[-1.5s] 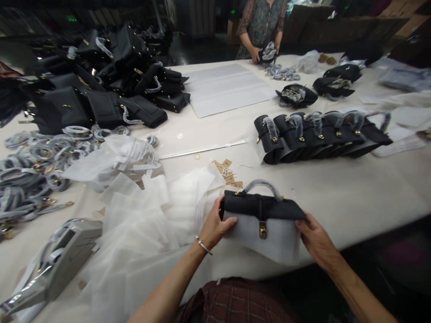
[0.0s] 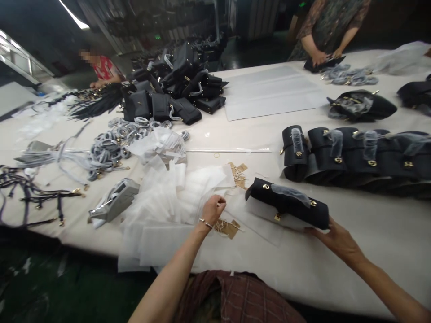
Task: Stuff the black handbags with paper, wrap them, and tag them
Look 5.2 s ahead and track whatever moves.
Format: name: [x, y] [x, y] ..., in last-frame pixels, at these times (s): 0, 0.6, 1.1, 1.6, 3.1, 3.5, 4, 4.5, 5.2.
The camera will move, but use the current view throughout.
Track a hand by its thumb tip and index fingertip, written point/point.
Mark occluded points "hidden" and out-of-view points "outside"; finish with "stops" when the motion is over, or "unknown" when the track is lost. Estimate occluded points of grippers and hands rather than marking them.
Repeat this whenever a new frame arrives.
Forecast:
black handbag with white foam sheet: [288, 207] [286, 206] [286, 206] [286, 206] [290, 206] [285, 198] [273, 189] stops
brown paper tag with string: [229, 229] [231, 228] [219, 231] [227, 228] [248, 212] [248, 211] [243, 211] [250, 209] [259, 203]
left hand: [225, 207]/[227, 204] [229, 223]/[228, 223] [226, 227]/[224, 222] [228, 226]/[228, 224] [277, 189]/[285, 188] [271, 183]/[269, 184] [267, 190]/[262, 191] [259, 198]/[258, 204] [259, 196]/[258, 199]
right hand: [308, 227]/[314, 213] [287, 255]/[288, 249] [224, 230]/[229, 221] [228, 225]/[232, 225] [272, 192]/[274, 189] [272, 197]/[275, 199] [265, 207]/[260, 210] [255, 204]/[258, 205] [241, 241]/[242, 237]

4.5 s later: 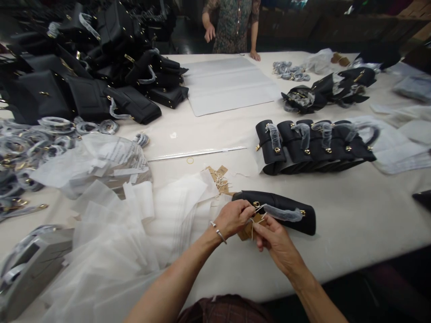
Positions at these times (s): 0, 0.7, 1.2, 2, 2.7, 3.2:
black handbag with white foam sheet: [279, 213] [279, 213] [279, 213] [279, 213] [260, 191] [251, 150]
brown paper tag with string: [248, 228] [255, 217] [262, 211] [241, 194] [229, 187] [256, 143]
left hand: [254, 211]/[254, 218] [253, 208]/[252, 211] [248, 210]/[248, 212] [216, 183]/[213, 184] [246, 198]/[236, 189] [221, 177]/[221, 164]
right hand: [254, 223]/[253, 218] [245, 271]/[244, 263] [261, 212]/[263, 212] [310, 221]/[315, 217] [279, 200]/[282, 205] [266, 161]/[273, 162]

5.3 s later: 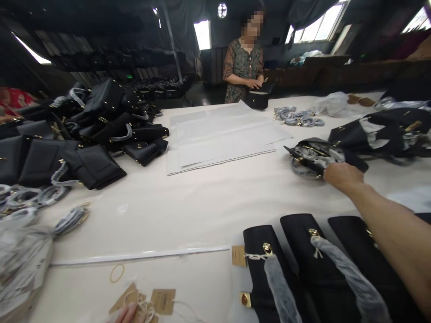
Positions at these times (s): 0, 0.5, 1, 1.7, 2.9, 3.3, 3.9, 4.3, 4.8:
crumpled stuffing paper: hidden [306, 137] outside hidden hidden hidden hidden hidden hidden

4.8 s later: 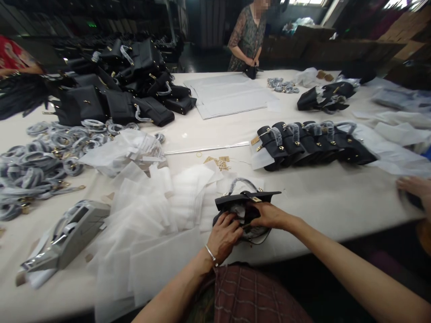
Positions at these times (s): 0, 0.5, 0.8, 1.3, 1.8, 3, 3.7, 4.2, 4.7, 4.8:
black handbag with gold clasp: [245, 214] [243, 215] [242, 216] [243, 218] [243, 216] [244, 210] [244, 213] [243, 213] [250, 228] [252, 225]
crumpled stuffing paper: [238, 215] [241, 227] [245, 229] [247, 232] [243, 229] [236, 207] [238, 217] hidden hidden hidden
left hand: [239, 233]/[240, 232] [239, 238]/[237, 209] [238, 240]/[240, 220] [236, 245]/[240, 225] [234, 215]/[234, 216] [244, 235]/[241, 223] [240, 232]/[238, 227] [245, 232]/[244, 224] [250, 220]/[245, 217] [249, 217]/[245, 212]
right hand: [252, 222]/[245, 213] [252, 219]/[247, 219] [253, 224]/[245, 226] [255, 220]/[248, 219] [253, 226]/[243, 220] [247, 223]/[240, 218] [246, 224]/[240, 215] [252, 223]/[247, 219] [257, 222]/[253, 215] [254, 217]/[252, 210]

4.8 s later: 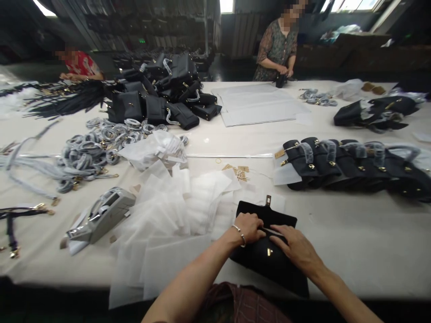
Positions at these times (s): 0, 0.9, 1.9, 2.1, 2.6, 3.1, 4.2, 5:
black handbag with gold clasp: [268, 245] [261, 238] [271, 248] [262, 237] stops
white foam sheet: hidden [223, 186] [281, 212] [280, 252] [274, 257] [270, 241] [268, 247] [271, 245]
left hand: [266, 234]/[261, 229] [247, 190]/[249, 186] [265, 229]/[269, 227] [264, 266]/[268, 262] [268, 254]/[264, 247] [266, 245]/[262, 236] [270, 244]/[274, 230] [269, 249]/[271, 250]
right hand: [272, 236]/[269, 228] [259, 240]/[258, 222] [303, 240]/[309, 225] [317, 251]/[306, 239] [315, 244]/[309, 231] [273, 245]/[271, 242] [272, 247]/[268, 244] [276, 239]/[276, 241]

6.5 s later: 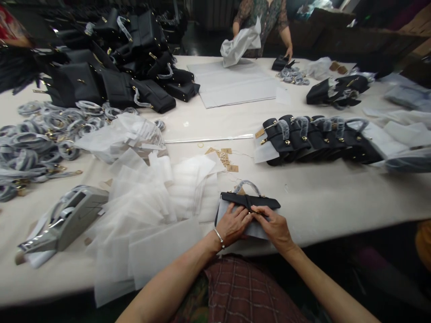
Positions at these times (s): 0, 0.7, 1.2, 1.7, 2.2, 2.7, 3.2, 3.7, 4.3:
black handbag with gold clasp: [248, 214] [247, 213] [247, 212] [247, 212] [246, 213] [247, 213] [246, 214] [252, 213] [279, 203]
white foam sheet: [242, 222] [241, 218] [242, 219] [246, 219] [246, 219] [247, 218] [247, 220] [253, 220] [274, 215]
brown paper tag with string: hidden hidden hidden hidden hidden hidden hidden [233, 233] [239, 191]
left hand: [251, 236]/[255, 214] [250, 235]/[251, 219] [250, 237]/[249, 222] [251, 237]/[251, 219] [250, 237]/[250, 219] [249, 236]/[250, 216] [250, 239]/[248, 218] [231, 210]/[225, 194] [234, 189]/[234, 189]
right hand: [254, 213]/[253, 209] [256, 214]/[250, 208] [255, 218]/[248, 215] [254, 214]/[248, 215] [253, 215]/[249, 216] [250, 210]/[253, 216] [253, 212]/[252, 214] [255, 190]/[256, 192] [301, 197]/[299, 190]

